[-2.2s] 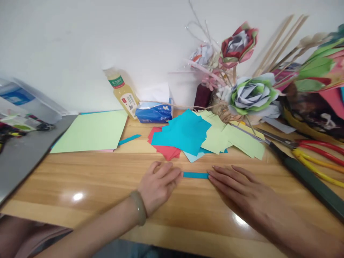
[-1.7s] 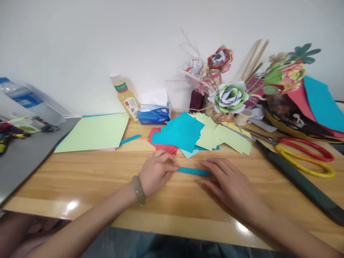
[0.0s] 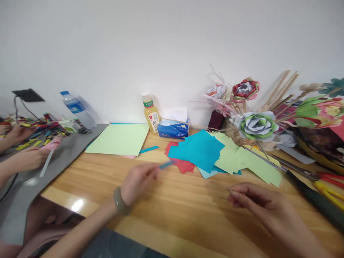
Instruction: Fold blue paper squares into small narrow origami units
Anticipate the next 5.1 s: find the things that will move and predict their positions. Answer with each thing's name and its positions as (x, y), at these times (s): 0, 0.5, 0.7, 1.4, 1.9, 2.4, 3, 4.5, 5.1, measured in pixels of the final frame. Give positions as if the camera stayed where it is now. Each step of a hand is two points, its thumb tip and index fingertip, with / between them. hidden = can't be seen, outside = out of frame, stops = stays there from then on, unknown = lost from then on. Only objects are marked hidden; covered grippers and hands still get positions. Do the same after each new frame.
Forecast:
narrow folded blue paper unit: (162, 166) (146, 152) stops
blue paper square: (203, 153) (203, 153) (197, 157) (213, 194) (213, 192) (213, 190) stops
left hand: (158, 167)/(160, 174) (186, 168)/(189, 167) (204, 172)/(207, 167) (203, 196)/(203, 200) (194, 187)/(196, 190) (195, 184)/(195, 189) (193, 184)/(194, 190) (192, 184)/(194, 186) (194, 196)/(208, 188)
right hand: (230, 193)/(229, 203) (208, 167)/(201, 161) (221, 175)/(208, 169) (235, 201)/(230, 204) (230, 194)/(231, 199) (227, 192)/(231, 197) (228, 192)/(233, 199) (232, 188)/(235, 195) (220, 207)/(216, 191)

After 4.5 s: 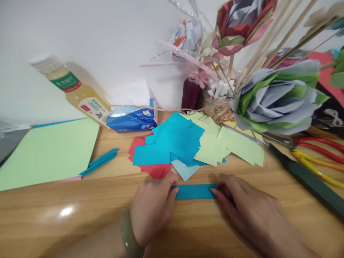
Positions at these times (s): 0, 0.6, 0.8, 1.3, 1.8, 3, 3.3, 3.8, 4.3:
blue paper square: (196, 191) (195, 192) (197, 192) (193, 193) (193, 196) (200, 203) (201, 200) (216, 213) (214, 209)
left hand: (170, 189)/(174, 191) (175, 204)/(191, 189) (177, 207)/(190, 189) (147, 213)/(175, 195) (186, 224)/(200, 204) (195, 206)/(199, 193) (199, 207)/(211, 199) (210, 218)/(204, 214) (197, 217)/(193, 213)
right hand: (219, 188)/(221, 192) (209, 231)/(200, 200) outside/(191, 204) (213, 256)/(207, 207) (210, 257)/(207, 205) (246, 228)/(242, 199) (236, 230)/(224, 202) (237, 241)/(219, 229) (209, 223)/(205, 221)

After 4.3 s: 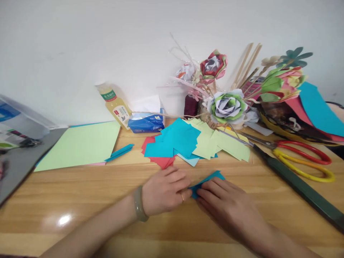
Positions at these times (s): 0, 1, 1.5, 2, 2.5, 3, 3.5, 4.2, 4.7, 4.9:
blue paper square: (205, 186) (199, 175) (200, 175) (200, 175) (204, 175) (206, 181) (205, 187) (203, 196) stops
left hand: (192, 190)/(190, 190) (184, 193)/(189, 190) (188, 194)/(192, 189) (189, 195)/(192, 187) (187, 193)/(189, 190) (187, 188)/(189, 187) (181, 184)/(186, 178) (179, 186)/(188, 182) stops
right hand: (201, 196)/(199, 198) (201, 186)/(200, 192) (200, 186)/(202, 192) (200, 185)/(201, 191) (206, 191)/(195, 189) (224, 213)/(202, 201) unknown

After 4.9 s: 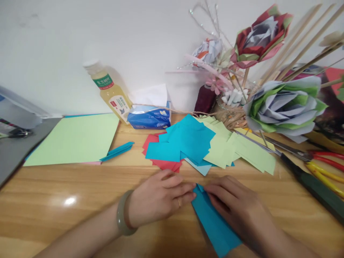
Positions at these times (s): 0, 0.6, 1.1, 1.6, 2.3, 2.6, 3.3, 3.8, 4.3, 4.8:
blue paper square: (214, 219) (214, 220) (214, 220) (213, 219) (210, 220) (211, 221) (200, 191) (197, 190) stops
left hand: (187, 199)/(198, 195) (187, 203)/(194, 198) (187, 202)/(198, 195) (189, 205)/(200, 196) (191, 205)/(200, 195) (191, 203)/(200, 194) (190, 206)/(189, 206) (187, 228)/(186, 212) (184, 226)/(188, 205) (184, 223)/(192, 204)
right hand: (211, 192)/(204, 190) (215, 199)/(204, 195) (218, 200)/(204, 195) (213, 197)/(201, 192) (219, 200)/(201, 190) (239, 219)/(216, 204) (206, 208)/(203, 210) (202, 203)/(201, 211) (201, 199)/(203, 208) (201, 198)/(204, 208)

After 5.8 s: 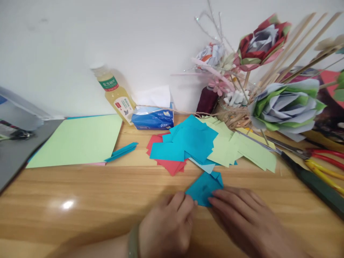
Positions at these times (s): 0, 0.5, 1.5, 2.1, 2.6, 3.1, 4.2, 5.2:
blue paper square: (204, 189) (200, 203) (202, 215) (201, 214) (202, 216) (203, 216) (207, 215) (207, 193)
left hand: (191, 212)/(195, 205) (190, 197)/(190, 189) (194, 194)/(186, 190) (192, 194)/(187, 189) (192, 197)/(190, 201) (191, 200)/(191, 198) (191, 206)/(195, 198) (199, 200)/(199, 203)
right hand: (224, 213)/(209, 204) (203, 249)/(183, 232) (207, 196)/(196, 193) (209, 203)/(198, 200) (209, 203)/(199, 201) (203, 200)/(193, 195) (249, 232)/(225, 211) (227, 198)/(221, 200)

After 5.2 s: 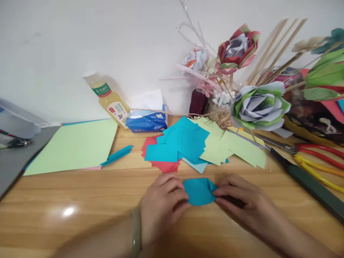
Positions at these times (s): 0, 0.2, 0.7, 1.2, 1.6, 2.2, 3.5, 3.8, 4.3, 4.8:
left hand: (191, 199)/(191, 201) (188, 192)/(189, 201) (185, 192)/(187, 198) (185, 191)/(186, 197) (185, 196)/(184, 197) (184, 193)/(184, 199) (183, 191)/(183, 196) (188, 202)/(194, 197) (181, 213)/(190, 202) (189, 197)/(194, 184)
right hand: (218, 195)/(213, 197) (216, 192)/(216, 200) (213, 192)/(217, 198) (214, 190)/(217, 199) (215, 192)/(216, 199) (216, 190)/(217, 197) (233, 218)/(207, 198) (231, 215)/(209, 199) (245, 221)/(219, 202) (214, 244)/(192, 235)

